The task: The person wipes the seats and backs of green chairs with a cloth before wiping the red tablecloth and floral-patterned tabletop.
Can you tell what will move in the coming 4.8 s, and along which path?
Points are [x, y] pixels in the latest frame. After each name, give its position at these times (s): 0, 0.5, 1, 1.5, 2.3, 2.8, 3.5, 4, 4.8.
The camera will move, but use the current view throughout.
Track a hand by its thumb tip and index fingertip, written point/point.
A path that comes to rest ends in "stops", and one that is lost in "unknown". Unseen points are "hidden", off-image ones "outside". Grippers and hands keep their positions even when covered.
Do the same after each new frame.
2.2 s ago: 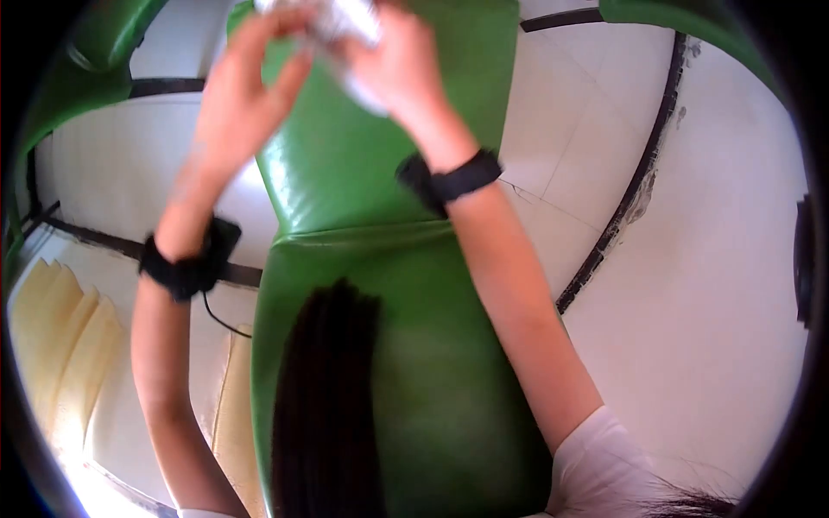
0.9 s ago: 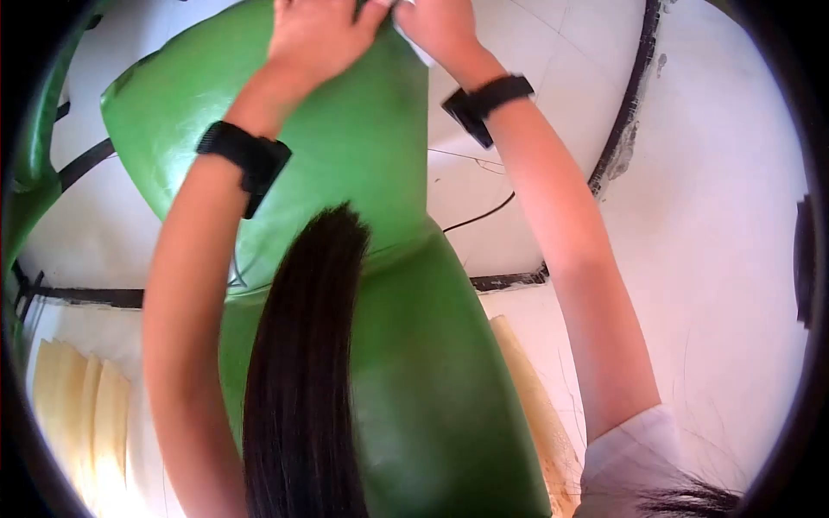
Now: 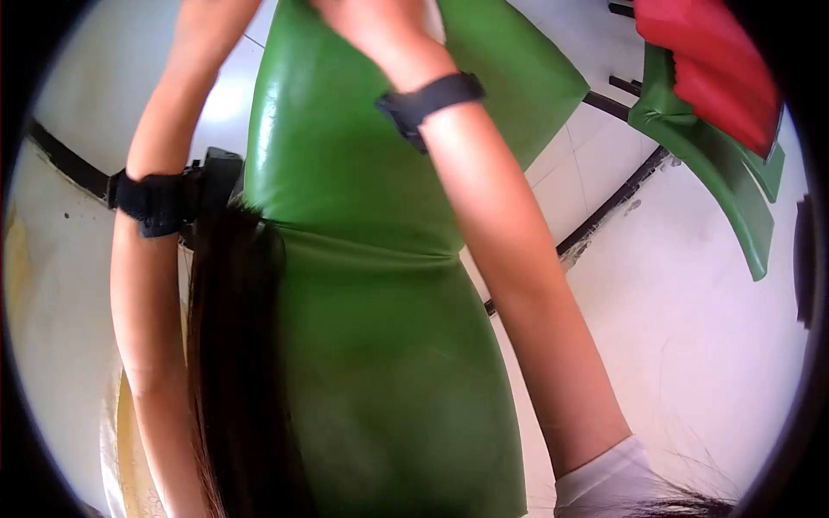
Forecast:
white cleaning cloth: [434, 21] [353, 234] [482, 59] [417, 169] [506, 30] [400, 113] [544, 16] [501, 29] [446, 247]
left hand: outside [291, 258]/[310, 217] [454, 45]/[518, 30] [361, 189]/[413, 157] [408, 37]/outside [396, 29]/outside [395, 27]/outside [395, 23]/outside [404, 27]/outside
right hand: outside [379, 262]/[357, 250] [489, 88]/[472, 60] [434, 208]/[413, 192] [498, 88]/[520, 29] [408, 171]/[397, 141] [511, 37]/[548, 3] [494, 95]/[494, 43] [460, 285]/[437, 260]

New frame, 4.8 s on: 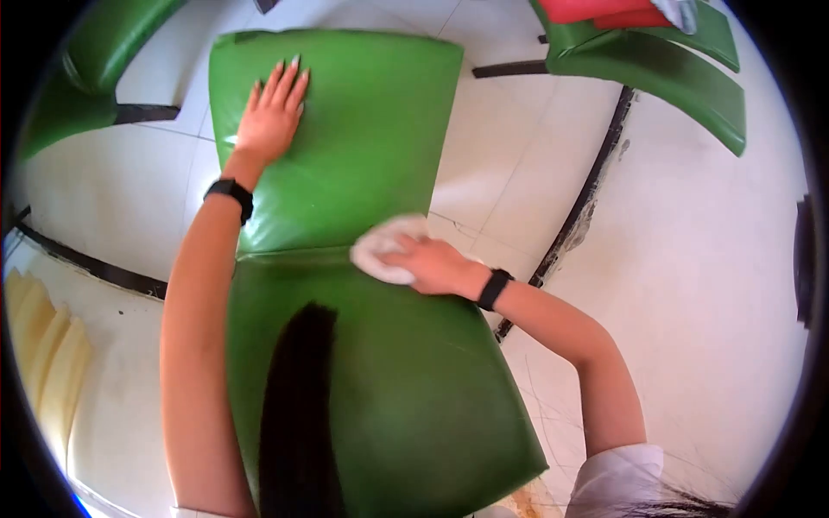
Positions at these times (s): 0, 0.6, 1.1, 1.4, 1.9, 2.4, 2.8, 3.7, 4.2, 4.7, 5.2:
white cleaning cloth: [386, 249] outside outside [548, 493] [645, 435] [573, 489] [609, 487] [305, 479] [606, 237] [133, 272] [463, 176]
green chair: [343, 259] [343, 259] [343, 268] [354, 277] [369, 199] [371, 160] [375, 125] [387, 94] stops
left hand: [294, 115]/[308, 75] outside/[339, 507] outside outside outside outside [413, 499]/outside [339, 362]/[302, 329] [524, 258]/[508, 227] [163, 323]/[161, 284] [386, 217]/[382, 199]
right hand: [411, 273]/[381, 260] outside [480, 516]/outside [529, 504]/[565, 489] [610, 441]/[661, 437] [545, 479]/[595, 494] [577, 457]/[635, 509] [395, 445]/[357, 486] [590, 222]/[584, 204] [182, 298]/[150, 294] [486, 212]/[485, 206]

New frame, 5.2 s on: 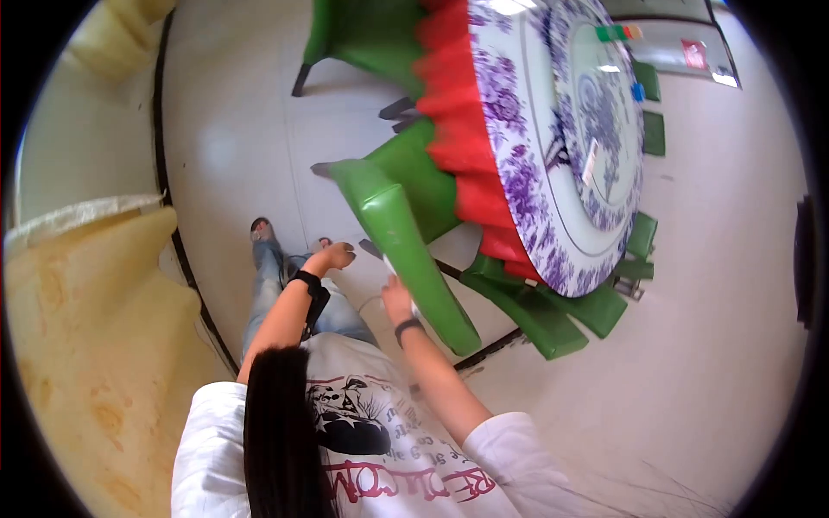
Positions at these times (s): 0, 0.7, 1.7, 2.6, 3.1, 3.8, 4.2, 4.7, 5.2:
white cleaning cloth: [391, 272] [499, 338] outside [411, 34] [402, 29] outside outside outside outside
green chair: [363, 32] [363, 32] [363, 32] [363, 32] [363, 32] outside outside outside outside
left hand: [352, 257]/[353, 251] [343, 201]/[389, 172] outside [359, 7]/[360, 13] outside outside outside outside outside
right hand: [388, 294]/[388, 292] [501, 349]/[505, 338] outside [403, 38]/[415, 36] [400, 35]/[409, 34] outside outside outside outside

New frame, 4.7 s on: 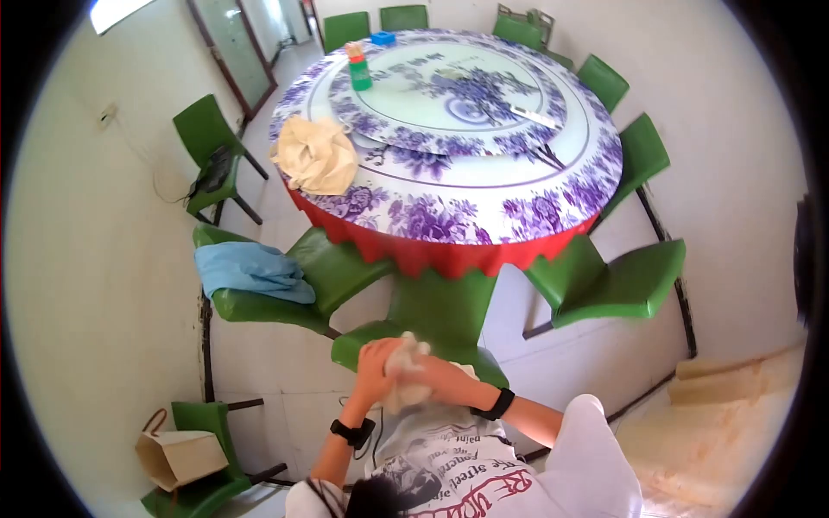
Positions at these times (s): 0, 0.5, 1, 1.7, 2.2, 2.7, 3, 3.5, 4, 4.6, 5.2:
white cleaning cloth: [407, 369] [479, 385] [331, 339] [442, 380] [467, 382] [464, 366] [489, 330] [505, 270] [310, 311] [184, 296] [208, 290]
green chair: [427, 330] [427, 330] [427, 330] [427, 330] [427, 330] [423, 328] [434, 312] [468, 300] [446, 285] stops
left hand: [404, 364]/[404, 344] [448, 391]/[470, 374] [290, 361]/[288, 336] [418, 399]/[439, 366] [420, 403]/[442, 359] [377, 361]/[379, 338] [404, 336]/[403, 313] [430, 315]/[429, 283] [232, 335]/[226, 317] [195, 303]/[191, 281] [205, 246]/[209, 235]
right hand: [420, 395]/[403, 384] [460, 414]/[447, 387] [322, 351]/[313, 338] [439, 401]/[426, 386] [476, 408]/[472, 381] [469, 382]/[479, 363] [496, 341]/[507, 319] [515, 279]/[527, 269] [325, 320]/[325, 304] [194, 303]/[190, 285] [210, 294]/[229, 281]

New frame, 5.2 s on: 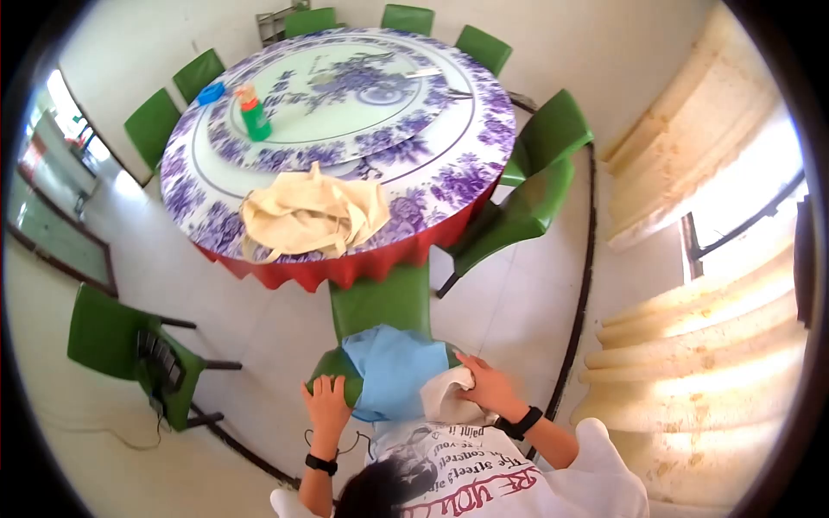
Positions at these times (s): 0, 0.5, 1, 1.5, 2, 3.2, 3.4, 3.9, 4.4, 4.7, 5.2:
white cleaning cloth: [449, 395] [441, 331] [434, 339] [439, 330] [436, 310] [211, 307] [207, 272] [199, 210] [165, 182] [167, 183] [185, 226]
green chair with blue garment: [386, 356] [383, 331] [380, 334] [379, 340] [380, 327] [308, 316] stops
red tablecloth: [350, 269] [350, 269] [350, 269] [350, 269] [350, 269] [350, 269] [350, 269] [350, 269] [350, 269] [188, 229] [168, 231]
left hand: [346, 397]/[342, 380] [340, 351]/[337, 340] [335, 356]/[331, 345] [341, 368]/[339, 365] [339, 352]/[333, 340] [216, 319]/[214, 301] [203, 272]/[201, 254] [178, 241]/[187, 246] [195, 232]/[208, 235] [179, 239]/[187, 243] [158, 250]/[164, 257]
right hand: [459, 392]/[460, 356] [458, 328]/[461, 316] [452, 336]/[456, 323] [456, 322]/[456, 309] [452, 301]/[454, 291] [218, 322]/[211, 299] [214, 265]/[212, 243] [187, 240]/[183, 217] [162, 199]/[158, 184] [163, 198]/[159, 185] [184, 246]/[179, 242]

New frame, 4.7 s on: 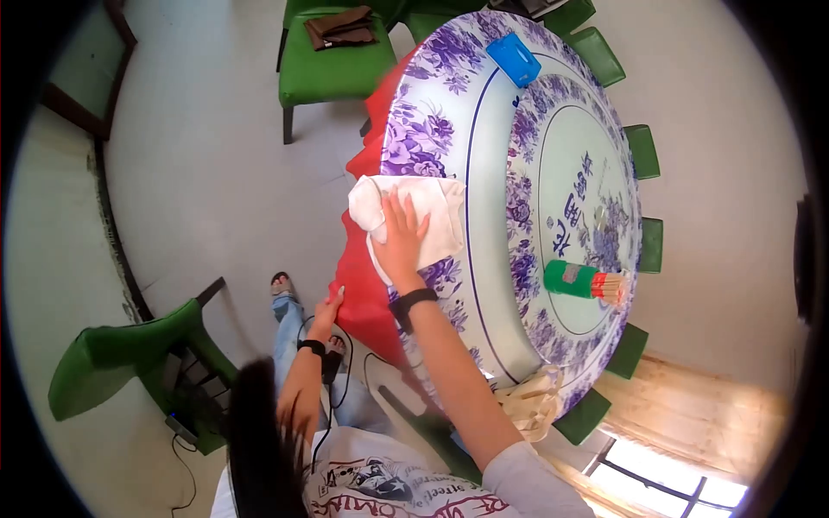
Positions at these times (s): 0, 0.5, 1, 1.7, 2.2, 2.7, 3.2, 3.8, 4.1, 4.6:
white cleaning cloth: [408, 220] [413, 349] [410, 337] [345, 282] [342, 213] [347, 301] [355, 299] stops
red tablecloth: [363, 278] [339, 284] [342, 275] [352, 222] [343, 274] [361, 227] [348, 201] [358, 188] [357, 196] [358, 197]
left hand: [340, 290]/[346, 293] [306, 312]/[307, 319] [308, 317]/[307, 318] [323, 312]/[326, 307] [318, 312]/[321, 314] [330, 316]/[334, 305] [307, 277]/[318, 275] unknown
right hand: [375, 235]/[384, 199] [400, 380]/[390, 367] [393, 365]/[381, 351] [342, 327]/[326, 305] [321, 233]/[315, 210] [352, 340]/[335, 318] [342, 329]/[334, 287] [345, 304]/[350, 301] stops

